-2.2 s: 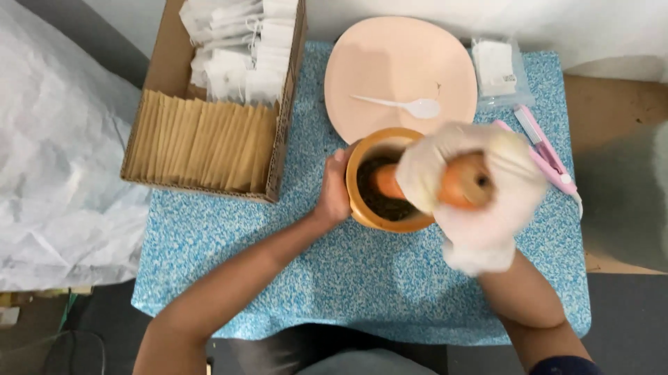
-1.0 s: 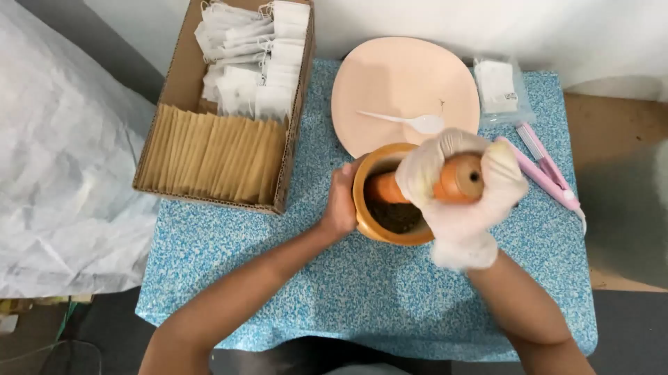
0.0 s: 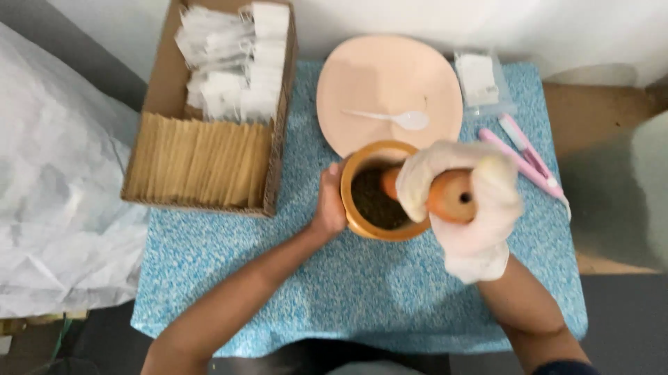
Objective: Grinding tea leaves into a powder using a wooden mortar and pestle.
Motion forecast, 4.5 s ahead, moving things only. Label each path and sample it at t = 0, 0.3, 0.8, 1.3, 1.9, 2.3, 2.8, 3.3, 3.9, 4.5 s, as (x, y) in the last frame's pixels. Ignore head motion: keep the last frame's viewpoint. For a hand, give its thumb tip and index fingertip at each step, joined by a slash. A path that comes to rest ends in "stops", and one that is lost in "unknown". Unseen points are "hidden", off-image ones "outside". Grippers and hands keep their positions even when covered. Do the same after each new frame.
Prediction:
wooden pestle: (426, 191) (417, 176) (419, 191) (413, 188) (416, 188) (426, 199) (423, 189) (431, 234) (459, 223) (448, 186)
wooden mortar: (388, 191) (389, 192) (387, 191) (389, 196) (386, 197) (388, 200) (387, 194) (391, 231) (389, 204) (392, 193)
left hand: (335, 158)/(383, 153) (334, 159)/(386, 158) (335, 160)/(377, 154) (335, 165)/(381, 162) (333, 162)/(381, 158) (344, 164)/(386, 159) (339, 161)/(377, 157) (370, 247)/(380, 161) (377, 245)/(350, 136) (379, 244)/(348, 137)
right hand: (455, 134)/(394, 176) (463, 128)/(407, 174) (476, 126)/(420, 174) (439, 170)/(458, 154) (469, 144)/(399, 195) (457, 128)/(388, 183) (471, 133)/(406, 161) (447, 173)/(431, 213) (492, 153)/(448, 190) (456, 148)/(425, 176)

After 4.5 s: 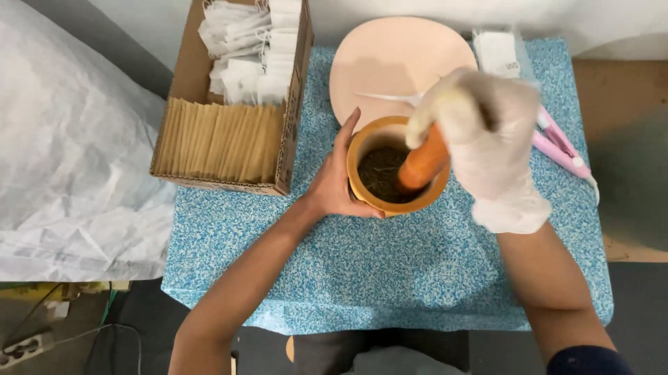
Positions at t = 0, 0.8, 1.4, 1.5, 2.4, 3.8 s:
wooden pestle: (438, 148) (422, 134) (408, 148) (417, 145) (428, 158) (420, 169)
left hand: (385, 219)/(354, 114) (383, 218)/(375, 127) (382, 220)/(376, 128) stops
right hand: (443, 108)/(418, 140) (464, 82)/(424, 111) (480, 111)/(430, 140) (460, 126)/(430, 143) (441, 147)/(419, 163) (413, 196)/(420, 178)

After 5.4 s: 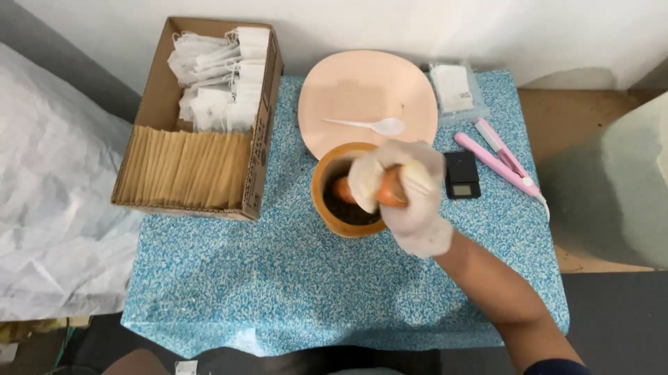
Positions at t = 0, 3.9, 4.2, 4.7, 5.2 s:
wooden pestle: (374, 189) (360, 187) (367, 182) (362, 173) (374, 166)
right hand: (423, 158)/(374, 197) (400, 142)/(379, 204) (420, 144)/(381, 191) (380, 141)/(352, 184) (428, 120)/(366, 158)

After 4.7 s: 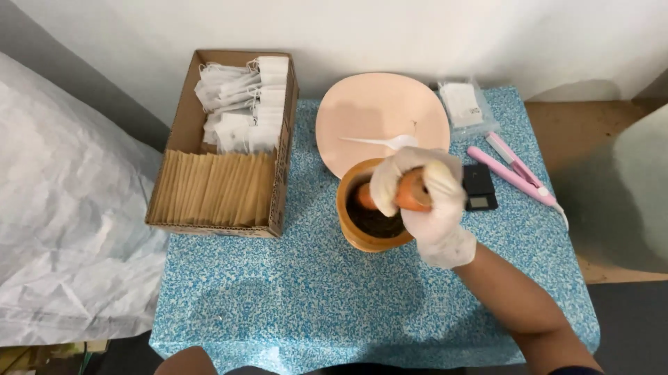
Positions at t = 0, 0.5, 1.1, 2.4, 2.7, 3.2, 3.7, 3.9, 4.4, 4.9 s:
wooden pestle: (397, 193) (405, 186) (402, 174) (417, 196) (418, 194) (416, 202) (421, 184) (413, 180) (397, 181) (409, 197)
left hand: (253, 134)/(318, 52) (290, 179)/(316, 120) (362, 249)/(354, 165) (377, 266)/(349, 179) (382, 264)/(362, 168) (383, 264)/(362, 180) stops
right hand: (414, 164)/(387, 203) (459, 144)/(396, 179) (408, 139)/(392, 165) (466, 159)/(429, 187) (487, 163)/(437, 192) (413, 165)/(405, 208) (452, 149)/(415, 171) (429, 149)/(406, 170) (417, 142)/(392, 159) (470, 148)/(419, 194)

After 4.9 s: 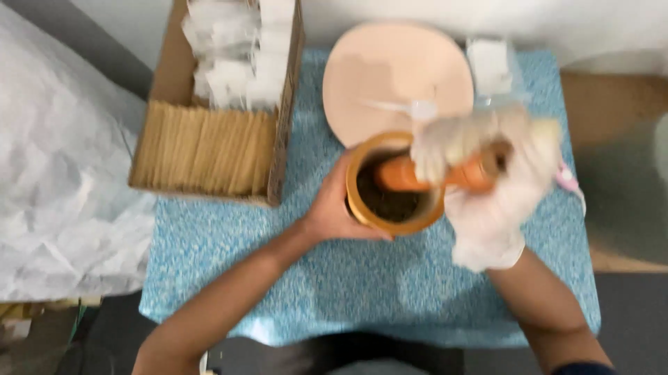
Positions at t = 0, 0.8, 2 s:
wooden pestle: (441, 172) (421, 176) (432, 169)
right hand: (535, 114)/(454, 168) (446, 152)/(383, 173) (400, 156)/(423, 176)

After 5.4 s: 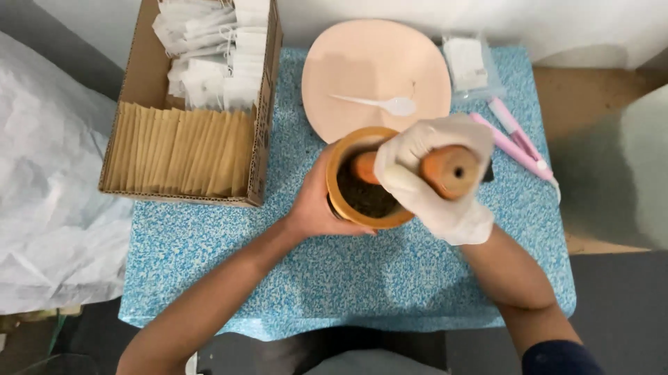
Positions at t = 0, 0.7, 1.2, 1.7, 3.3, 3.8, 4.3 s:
wooden pestle: (413, 170) (408, 173) (408, 160) (418, 175) (405, 176) (410, 192) (394, 168)
right hand: (375, 169)/(389, 188) (375, 166)/(401, 185) (388, 162)/(417, 176) (376, 179)/(396, 198) (370, 172)/(383, 192) (450, 159)/(445, 182) (368, 162)/(383, 181)

